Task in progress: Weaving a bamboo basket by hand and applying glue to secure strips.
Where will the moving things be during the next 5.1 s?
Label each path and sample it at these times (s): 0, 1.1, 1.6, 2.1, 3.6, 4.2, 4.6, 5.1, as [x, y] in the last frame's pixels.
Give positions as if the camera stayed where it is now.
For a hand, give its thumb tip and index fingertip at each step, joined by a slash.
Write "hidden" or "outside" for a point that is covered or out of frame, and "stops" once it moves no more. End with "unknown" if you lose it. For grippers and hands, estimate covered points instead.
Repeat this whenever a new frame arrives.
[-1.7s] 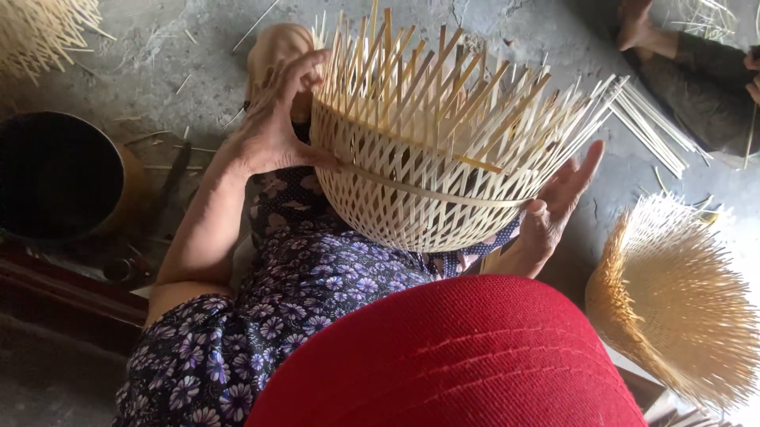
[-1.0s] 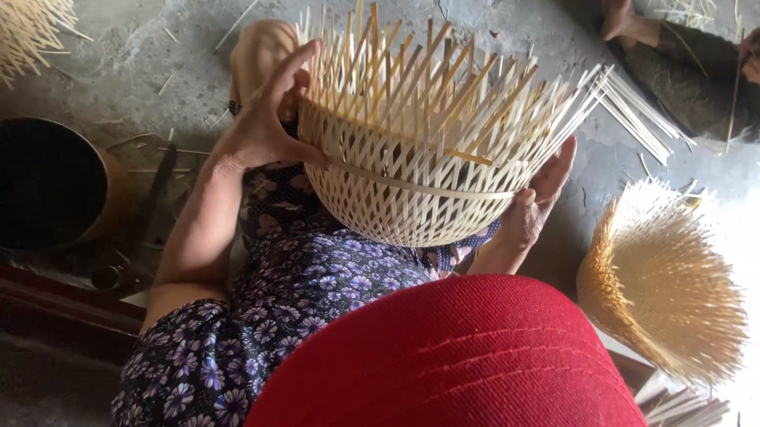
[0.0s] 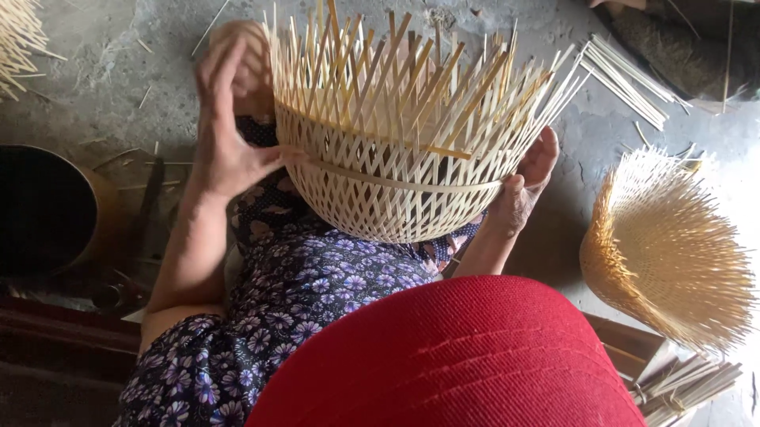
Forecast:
open-weave bamboo basket: [395, 142] [400, 140] [403, 144] [390, 141] [365, 134] [374, 137] [345, 145] [349, 148]
bunch of loose bamboo strips: hidden hidden [529, 283] [477, 233] [516, 224] [507, 226] [528, 234] [545, 230]
left hand: [312, 170]/[242, 42] [343, 181]/[302, 73] [331, 195]/[291, 109] [280, 162]/[245, 120] [253, 149]/[231, 104] [263, 152]/[247, 111] [256, 173]/[219, 145] [272, 184]/[228, 152]
right hand: [516, 181]/[546, 126] [514, 180]/[540, 126] [544, 170]/[559, 149] [471, 246]/[486, 248] [483, 239]/[480, 240] [465, 246]/[465, 246] [483, 252]/[486, 249] [485, 272]/[485, 276]

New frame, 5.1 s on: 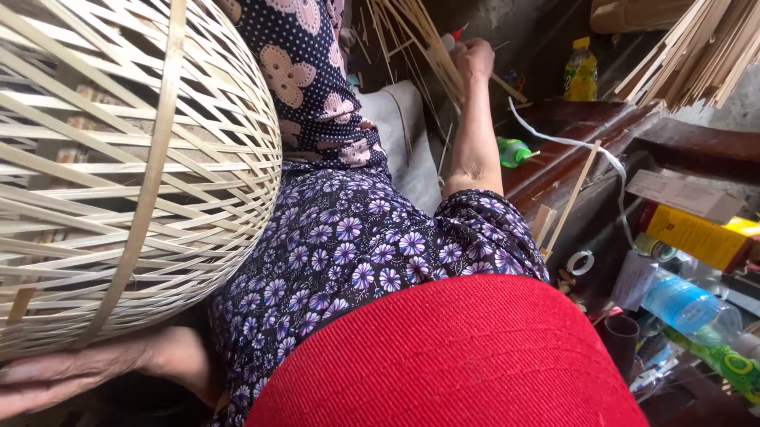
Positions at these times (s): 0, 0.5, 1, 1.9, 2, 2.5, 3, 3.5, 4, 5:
open-weave bamboo basket: [131, 172] [122, 180] [128, 182] [122, 173] [120, 175] [111, 172] [113, 178] [77, 185] [49, 235] outside
small white glue bottle with red cap: [451, 42] [439, 40] [471, 65] [483, 76] [483, 76] [483, 76] [483, 76] [483, 76] hidden hidden
long thin bamboo strip: hidden hidden hidden hidden hidden hidden [399, 24] outside outside [5, 391]
left hand: [115, 305]/[15, 372] [82, 346]/outside [100, 325]/outside [100, 308]/[9, 371] [91, 306]/[1, 380] [86, 331]/outside [83, 323]/outside [0, 408]/outside outside [203, 333]/[172, 298]
right hand: [462, 40]/[467, 42] [426, 41]/[440, 47] [459, 61]/[483, 57] [414, 32]/[419, 35] [421, 30]/[424, 32] [417, 28]/[419, 27] [393, 60]/[396, 57] outside [410, 67]/[402, 62] [205, 293]/[191, 290]

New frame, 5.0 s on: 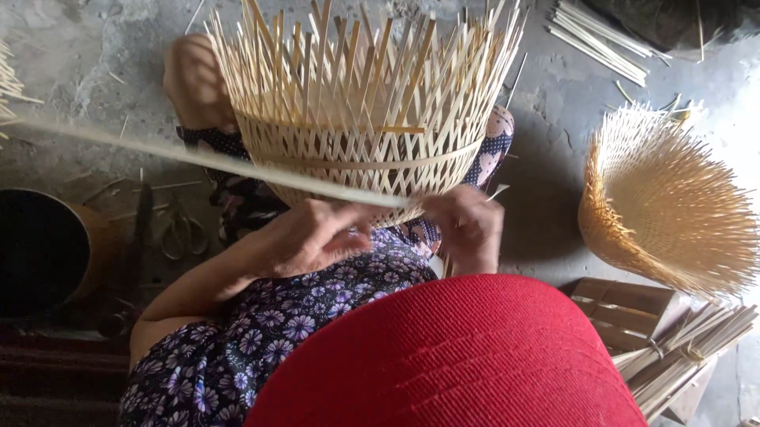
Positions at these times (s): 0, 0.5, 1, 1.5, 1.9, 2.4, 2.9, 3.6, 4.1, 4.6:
long thin bamboo strip: [255, 173] [414, 220] [393, 229] stops
left hand: [368, 243]/[389, 209] [373, 152]/[373, 122] [386, 136]/[380, 130] [387, 138]/[384, 131] [390, 145]/[384, 134] [387, 143]/[383, 133] [388, 139]/[378, 130] [385, 127]/[371, 119] [387, 123]/[370, 124] [394, 116]/[375, 108]
right hand: [415, 219]/[418, 210] [444, 212]/[444, 196] [416, 115]/[420, 99] [414, 94]/[429, 99] [402, 112]/[413, 79] [393, 115]/[405, 98] [399, 122]/[410, 116] [415, 113]/[424, 115] [413, 110]/[418, 111] [414, 108]/[426, 108]

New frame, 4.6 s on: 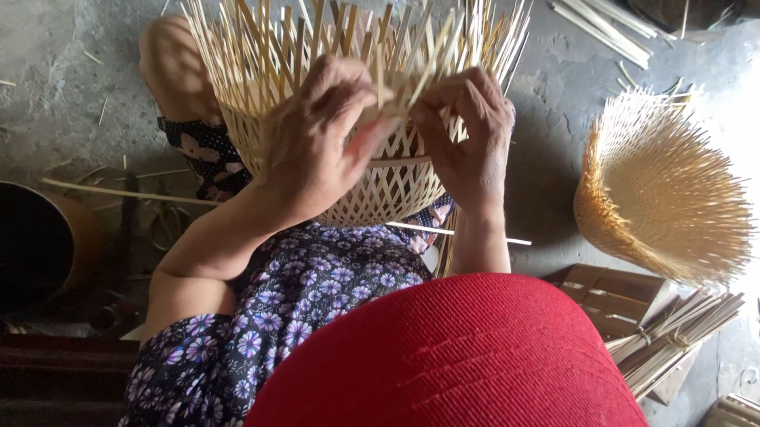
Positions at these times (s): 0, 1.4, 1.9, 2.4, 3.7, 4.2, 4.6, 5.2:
open-weave bamboo basket: [354, 116] [360, 120] [365, 119] stops
left hand: [393, 112]/[374, 104] [374, 137]/[373, 115] [397, 143]/[387, 138] [409, 150]/[396, 138] [402, 119]/[388, 118] [396, 118]/[388, 113] [406, 127]/[390, 123] [410, 125]/[395, 127]
right hand: [415, 104]/[427, 105] [420, 215]/[423, 204] [442, 133]/[444, 121] [407, 127]/[425, 107] [428, 103]/[437, 91] [420, 104]/[429, 88] [422, 99]/[428, 105] [463, 120]/[494, 97]

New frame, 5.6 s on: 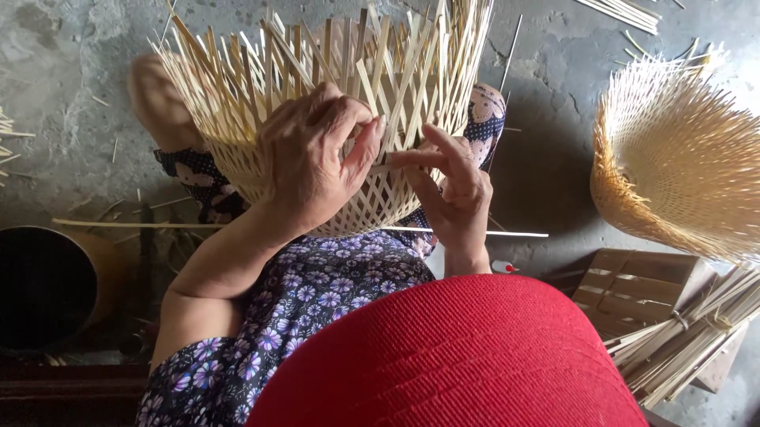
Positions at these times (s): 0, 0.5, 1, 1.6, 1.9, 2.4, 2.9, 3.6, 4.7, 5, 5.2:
left hand: [378, 119]/[358, 131] [376, 120]/[356, 136] [375, 122]/[353, 132] [373, 123]/[354, 136] [367, 121]/[350, 136] [369, 124]/[354, 137] [372, 128]/[354, 140] [365, 131]/[351, 142] [356, 147]/[359, 124] [193, 166]/[177, 157] [191, 167]/[180, 168]
right hand: [406, 170]/[427, 125] [406, 172]/[421, 131] [403, 183]/[425, 163] [405, 191]/[425, 159] [405, 191]/[423, 160] [392, 180]/[414, 138] [399, 182]/[428, 140] [385, 118]/[405, 122] [402, 130]/[402, 121] [402, 249]/[391, 229] [396, 240]/[407, 239]

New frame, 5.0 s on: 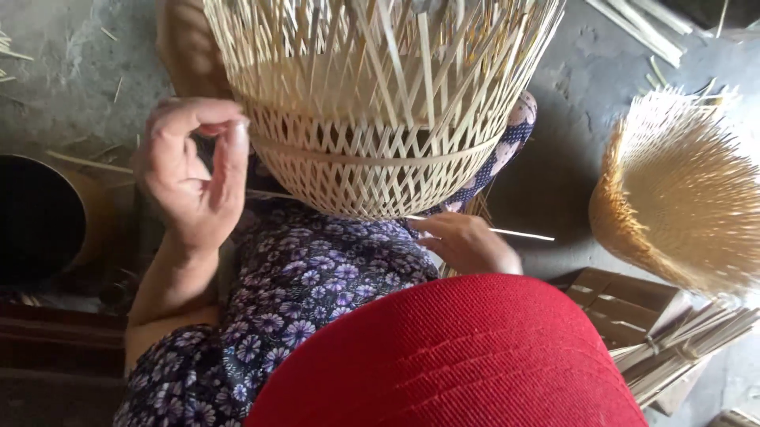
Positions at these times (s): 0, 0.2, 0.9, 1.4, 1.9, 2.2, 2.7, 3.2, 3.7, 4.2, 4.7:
long thin bamboo strip: [410, 217] [398, 218] [310, 198] [392, 212] [396, 181] [583, 149] [620, 146] [610, 132] [480, 96] [464, 102] [460, 103]
left hand: [239, 123]/[226, 111] [234, 124]/[224, 123] [301, 203]/[297, 194] [307, 228]/[313, 215] [370, 174]/[355, 185] [401, 194]/[383, 185] [355, 99]/[349, 95] [366, 91]/[351, 24] [376, 103]/[353, 22] [390, 135]/[378, 59] [393, 119]/[377, 53]
right hand: [418, 242]/[410, 220] [407, 231]/[417, 232] [403, 211]/[404, 206] [520, 222]/[518, 218] [485, 169]/[489, 175] [414, 194]/[417, 184] [517, 116]/[527, 123] [490, 94]/[499, 100] [464, 90]/[476, 93] [449, 103]/[465, 99] [445, 105]/[463, 98]

